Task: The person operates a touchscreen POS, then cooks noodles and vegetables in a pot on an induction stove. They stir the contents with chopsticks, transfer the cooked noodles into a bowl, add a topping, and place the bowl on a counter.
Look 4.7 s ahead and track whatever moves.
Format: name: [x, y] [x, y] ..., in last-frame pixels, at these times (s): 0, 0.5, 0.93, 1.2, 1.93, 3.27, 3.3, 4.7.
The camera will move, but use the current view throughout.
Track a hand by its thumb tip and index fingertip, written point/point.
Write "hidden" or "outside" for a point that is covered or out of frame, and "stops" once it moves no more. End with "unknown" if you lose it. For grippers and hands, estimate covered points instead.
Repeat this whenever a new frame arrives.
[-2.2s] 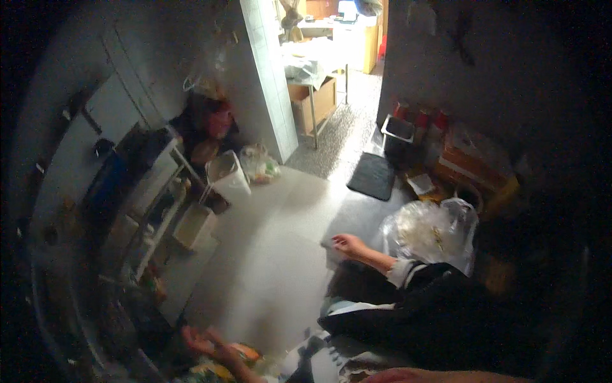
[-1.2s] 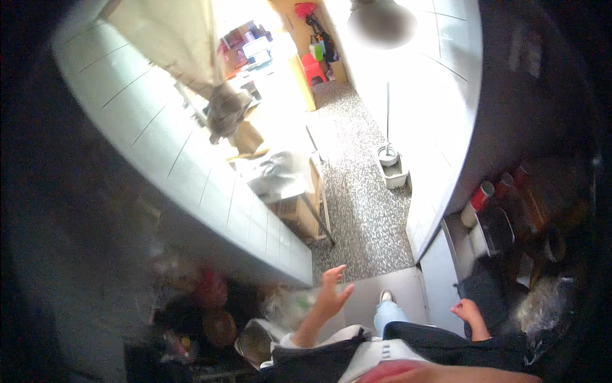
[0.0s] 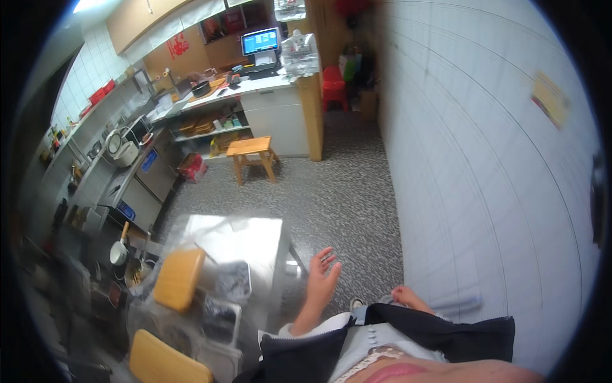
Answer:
left hand: [337, 267]/[326, 251] [272, 163]/[263, 162] [238, 131]/[231, 133] [210, 133]/[202, 136] [174, 125]/[167, 127] [190, 103]/[186, 103] [191, 102]/[187, 102] [202, 96]/[198, 96]
right hand: [390, 292]/[391, 294] [353, 182]/[359, 186] [350, 164]/[350, 165] [264, 129]/[269, 132] [254, 140]/[258, 141] [262, 49]/[263, 46] [263, 48]/[264, 45] [268, 43]/[269, 39]

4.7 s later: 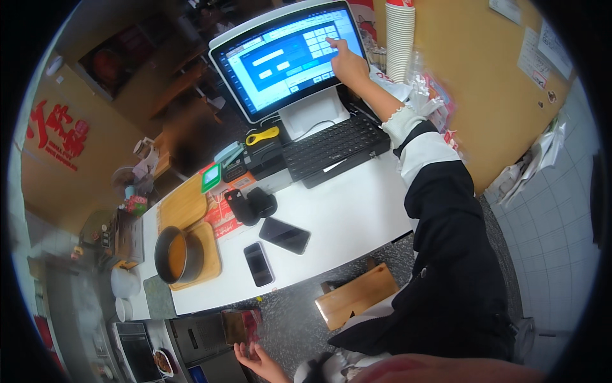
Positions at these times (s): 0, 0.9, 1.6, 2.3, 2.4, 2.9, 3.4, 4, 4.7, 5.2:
right hand: [335, 57]/[332, 40] [336, 63]/[330, 45] [321, 82]/[314, 67] [341, 65]/[338, 49] [339, 62]/[335, 45] [327, 52]/[324, 31] [261, 93]/[257, 86] [221, 125]/[227, 140] [221, 138]/[222, 154] [223, 136]/[224, 154]

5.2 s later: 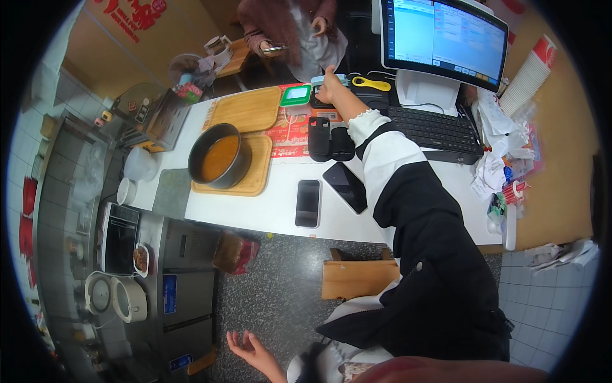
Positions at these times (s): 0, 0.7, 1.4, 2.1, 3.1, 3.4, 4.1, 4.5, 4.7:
left hand: [249, 335]/[228, 333] [249, 332]/[229, 329] [239, 366]/[215, 366] outside outside outside stops
right hand: [331, 63]/[319, 81] [321, 95]/[301, 115] [292, 327]/[279, 323] outside outside outside outside stops

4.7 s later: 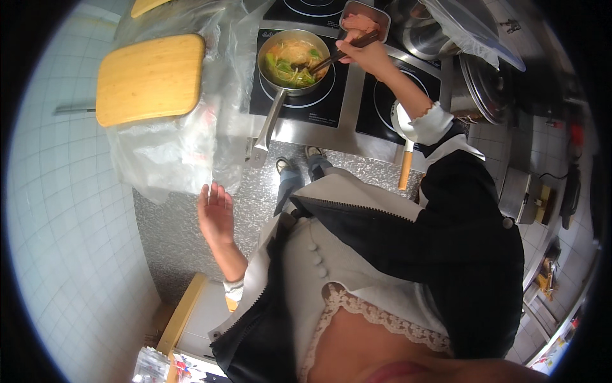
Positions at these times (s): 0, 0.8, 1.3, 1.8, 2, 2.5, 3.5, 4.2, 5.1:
dark wooden chopsticks: [340, 54] [320, 55] [316, 56] [305, 18] [299, 16] [313, 21] [323, 61] [341, 48] [336, 40]
noodles with green vegetables: [294, 64] [292, 64] [289, 64] [298, 67] [298, 67] [298, 67] [292, 69] [308, 60] [305, 58]
left hand: [201, 195]/[208, 184] [195, 199]/[201, 190] [196, 201]/[202, 193] [199, 281]/[199, 275] [211, 291]/[211, 285] [208, 268]/[206, 262] [199, 230]/[201, 221] [201, 203]/[205, 195] [198, 204]/[202, 195]
right hand: [336, 42]/[343, 48] [321, 46]/[326, 49] [323, 56]/[322, 55] [295, 17]/[297, 14] [285, 3]/[289, 5] [304, 13]/[307, 13] [325, 54]/[328, 52] [342, 41]/[346, 41] [329, 41]/[334, 42]

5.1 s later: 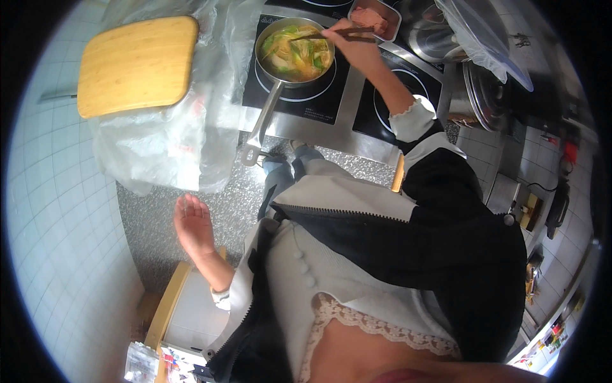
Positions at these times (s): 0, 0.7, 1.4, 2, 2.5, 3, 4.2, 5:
dark wooden chopsticks: [332, 35] [335, 36] [338, 37] [344, 33] [345, 44] [309, 40] [336, 71] [339, 63]
noodles with green vegetables: [295, 54] [294, 52] [292, 54] [292, 52] [287, 53] [286, 54] [286, 54] [274, 51]
right hand: [324, 36]/[329, 37] [323, 36]/[330, 35] [333, 29]/[343, 32] [340, 24]/[346, 26] [333, 43]/[341, 44] [302, 34]/[311, 35] [334, 70]/[332, 66] [352, 60]/[354, 64]

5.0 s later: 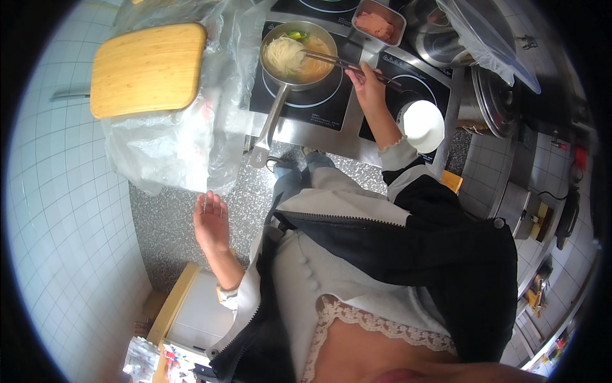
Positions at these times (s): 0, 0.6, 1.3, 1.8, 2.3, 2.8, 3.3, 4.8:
dark wooden chopsticks: [352, 68] [384, 48] [311, 38] [323, 60] [329, 50] [347, 45] [334, 51] [357, 51]
noodles with green vegetables: [288, 55] [299, 34] [294, 57] [293, 57] [297, 58] [300, 58] [299, 58] [295, 59]
left hand: [196, 203]/[202, 195] [196, 193]/[203, 182] [235, 147]/[235, 142] [281, 137]/[273, 133] [285, 143]/[277, 139] [284, 142]/[280, 139] [287, 143]/[283, 142] [287, 143]/[284, 143]
right hand: [364, 64]/[366, 69] [403, 48]/[403, 53] [310, 31]/[317, 33] [317, 58]/[325, 61] [319, 47]/[328, 48] [337, 46]/[344, 47] [325, 48]/[333, 49] [358, 41]/[359, 47]

